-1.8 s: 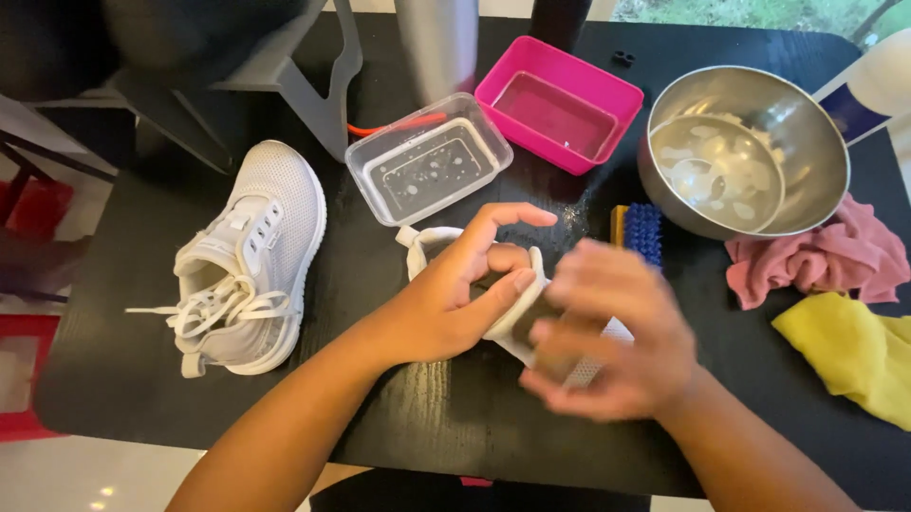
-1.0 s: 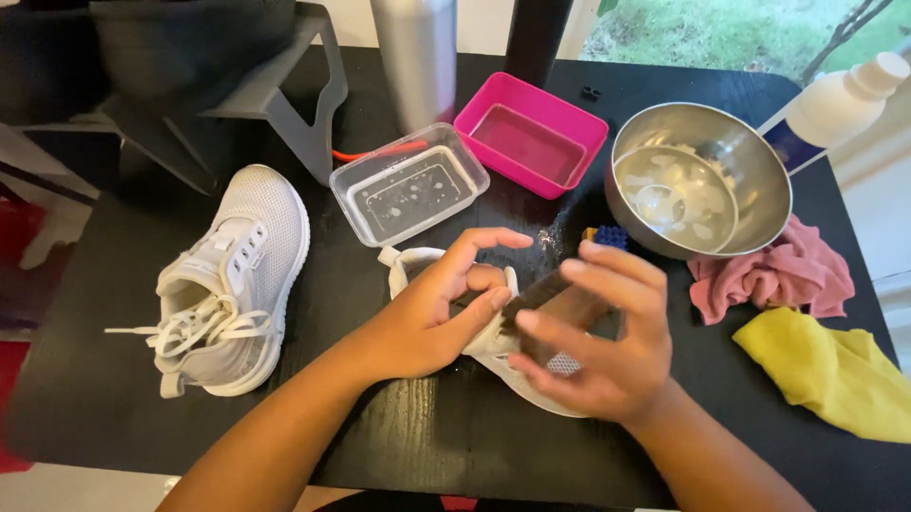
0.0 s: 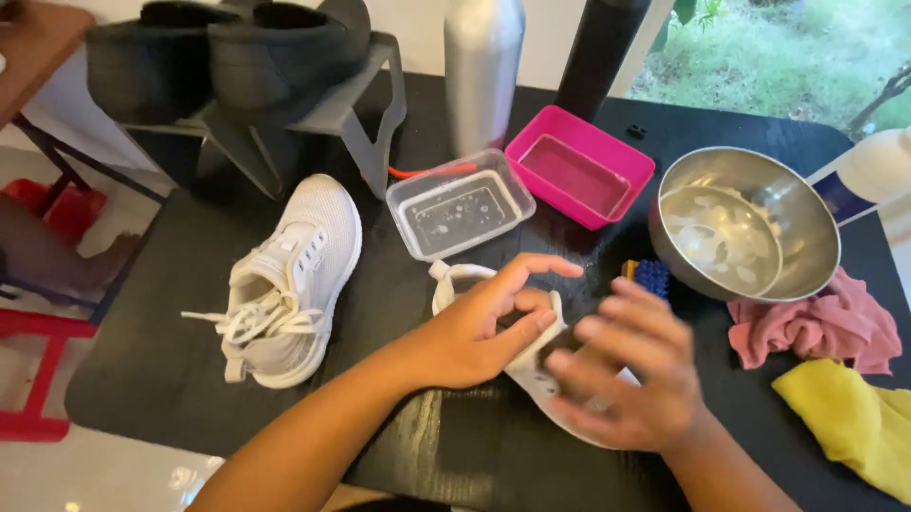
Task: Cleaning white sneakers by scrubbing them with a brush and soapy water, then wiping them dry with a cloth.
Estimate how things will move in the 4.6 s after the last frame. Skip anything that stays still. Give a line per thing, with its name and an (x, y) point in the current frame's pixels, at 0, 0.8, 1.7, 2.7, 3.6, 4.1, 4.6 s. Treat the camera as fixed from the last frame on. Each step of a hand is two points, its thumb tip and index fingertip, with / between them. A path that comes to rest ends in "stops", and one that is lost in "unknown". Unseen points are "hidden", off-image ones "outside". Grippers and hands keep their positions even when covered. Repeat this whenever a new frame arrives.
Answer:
wooden brush with dark bristles: (584, 358) (591, 362) (607, 325) (566, 393) (581, 380) (629, 311) (580, 389)
left hand: (552, 314)/(578, 276) (555, 316)/(583, 292) (556, 315)/(584, 291) (558, 318)/(584, 289) (553, 315)/(580, 287) (555, 329)/(573, 304) (548, 326)/(563, 296)
right hand: (548, 397)/(555, 360) (561, 405)/(562, 358) (566, 371)/(587, 324) (515, 440)/(513, 407) (536, 419)/(557, 380) (596, 343)/(620, 288) (557, 438)/(549, 397)

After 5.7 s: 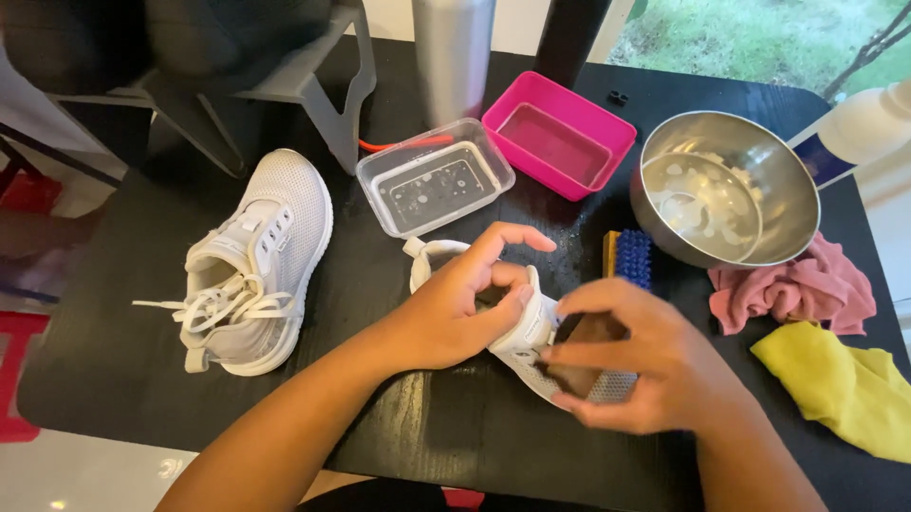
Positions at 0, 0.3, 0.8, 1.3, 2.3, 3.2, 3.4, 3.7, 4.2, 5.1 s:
wooden brush with dark bristles: (584, 350) (583, 355) (594, 320) (590, 314) (588, 313) (590, 327) (529, 383) (600, 308) (585, 317) (607, 298)
left hand: (528, 292)/(549, 256) (531, 292)/(552, 254) (542, 307)/(562, 263) (543, 309)/(561, 262) (532, 311)/(567, 273) (538, 313)/(568, 249) (537, 314)/(568, 252) (532, 314)/(569, 255) (526, 314)/(569, 259) (535, 333)/(582, 274)
right hand: (552, 398)/(542, 359) (553, 419)/(546, 367) (558, 366)/(572, 315) (564, 373)/(586, 321) (558, 367)/(577, 311) (540, 367)/(571, 325) (491, 437)/(503, 401) (563, 347)/(590, 304) (542, 362)/(568, 317) (576, 347)/(630, 302)

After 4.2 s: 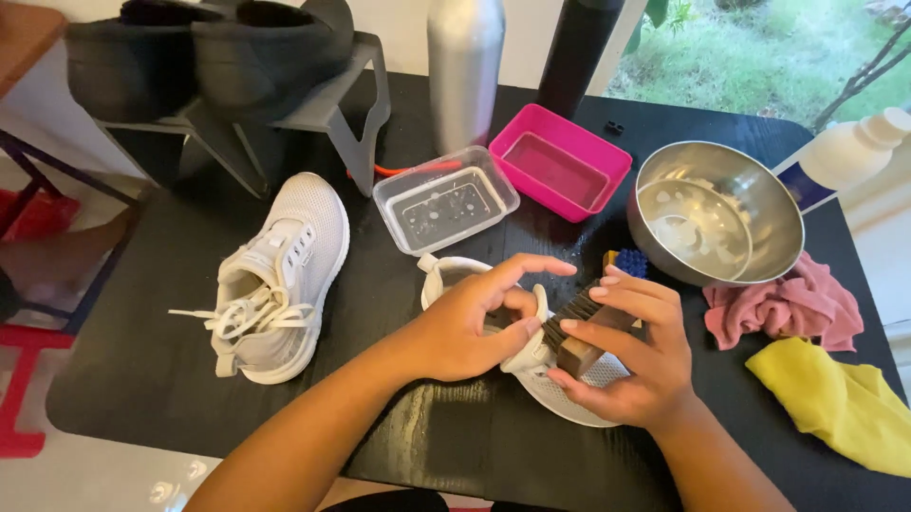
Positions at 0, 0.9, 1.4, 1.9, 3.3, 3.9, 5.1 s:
wooden brush with dark bristles: (587, 326) (606, 309) (587, 326) (580, 334) stops
left hand: (533, 323)/(571, 272) (541, 339)/(583, 286) stops
right hand: (547, 368)/(571, 326) (578, 354)/(627, 312) (556, 380)/(605, 327) (548, 385)/(595, 336) stops

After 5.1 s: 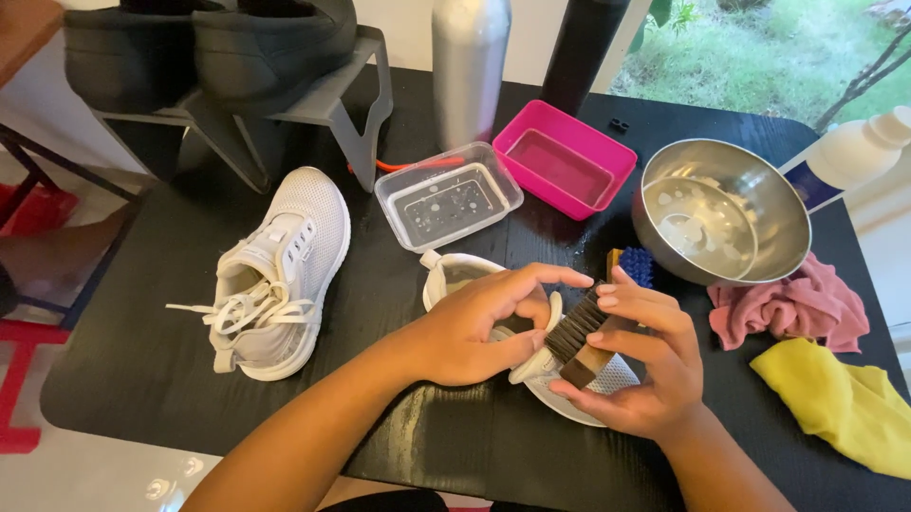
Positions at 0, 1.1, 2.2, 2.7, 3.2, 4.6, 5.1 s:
wooden brush with dark bristles: (587, 334) (538, 398) (591, 363) (601, 340) (613, 315) (660, 298) (691, 376)
left hand: (537, 337)/(585, 284) (541, 329)/(584, 282) (536, 327)/(574, 258) (533, 312)/(560, 243) (538, 316)/(568, 251) (526, 327)/(555, 262) (557, 369)/(576, 304)
right hand: (552, 385)/(599, 340) (515, 469)/(520, 434) (567, 408)/(568, 364) (572, 382)/(573, 341) (577, 337)/(588, 303) (684, 318)/(664, 266) (692, 396)/(736, 393)

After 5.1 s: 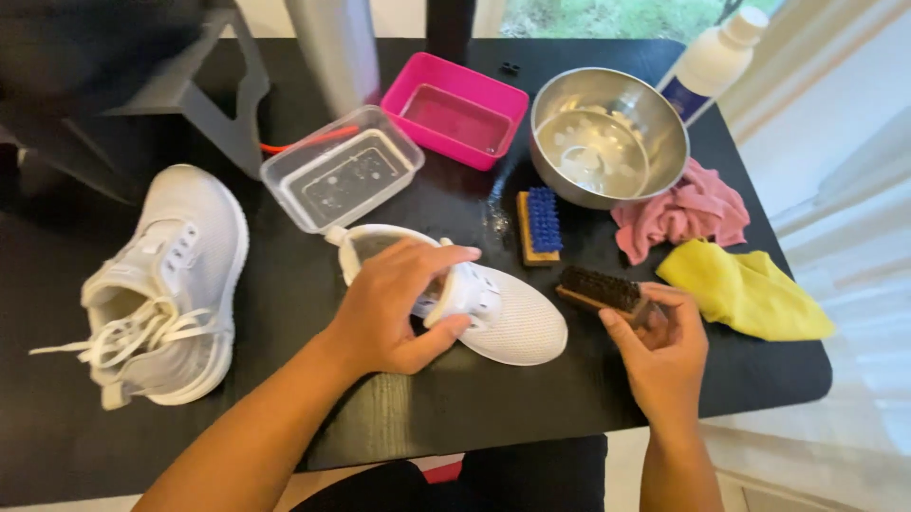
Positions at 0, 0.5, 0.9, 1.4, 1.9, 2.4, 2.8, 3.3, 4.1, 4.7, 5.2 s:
white sneaker without laces: (455, 296) (468, 293) (469, 293) (456, 298) (411, 286) (420, 294) (435, 298) (411, 278) (429, 280) (440, 292) (434, 293)
wooden brush with dark bristles: (601, 293) (625, 301) (606, 299) stops
yellow cloth: (740, 292) (740, 292) (736, 285) (665, 297) (467, 289) (500, 290) (564, 281) (463, 292) (477, 295) (522, 311) (496, 322)
left hand: (467, 316)/(474, 248) (459, 301)/(462, 239) (463, 290)/(439, 249) (449, 273)/(424, 296) (426, 263)/(412, 317) (439, 269)/(425, 323) (441, 272)/(471, 302) (448, 289)/(425, 307) (449, 284)/(424, 307) (452, 271)/(419, 304) (458, 292)/(432, 319)
right hand: (609, 312)/(644, 300) (612, 324)/(650, 313) (699, 298)/(745, 283) (746, 313)/(742, 313) (452, 305)/(490, 310) (489, 290)/(526, 314) (512, 291)/(572, 279) (458, 327)/(469, 249) (465, 329)/(474, 264) (506, 318)/(524, 275) (485, 322)/(500, 302)

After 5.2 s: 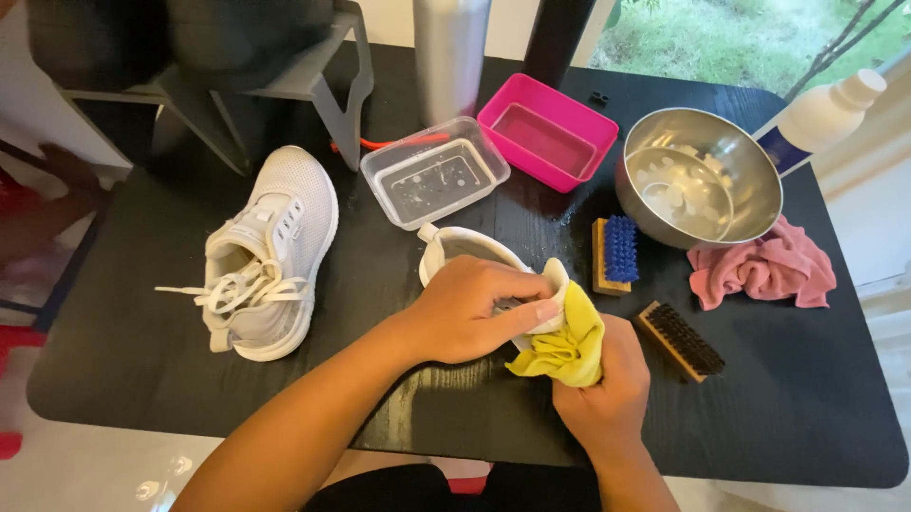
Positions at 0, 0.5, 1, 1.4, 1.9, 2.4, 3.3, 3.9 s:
white sneaker without laces: (527, 302) (508, 294) (515, 311) (512, 316) (492, 277) (527, 310) (520, 309) (502, 301)
yellow cloth: (567, 341) (557, 334) (563, 339) (565, 318) (539, 330) (605, 306) (565, 299) (541, 343)
left hand: (554, 304)/(518, 325) (548, 317)/(524, 331) (548, 337)/(547, 334) (534, 317)/(516, 323) (520, 315)/(501, 324) (541, 308)/(536, 314) (537, 316)/(520, 318) (528, 314)/(526, 319)
right hand: (557, 339)/(576, 322) (558, 343)/(579, 300) (521, 368)/(586, 304) (536, 346)/(545, 261) (513, 346)/(517, 287) (613, 392)/(577, 248) (558, 375)/(535, 236) (524, 414)/(524, 294)

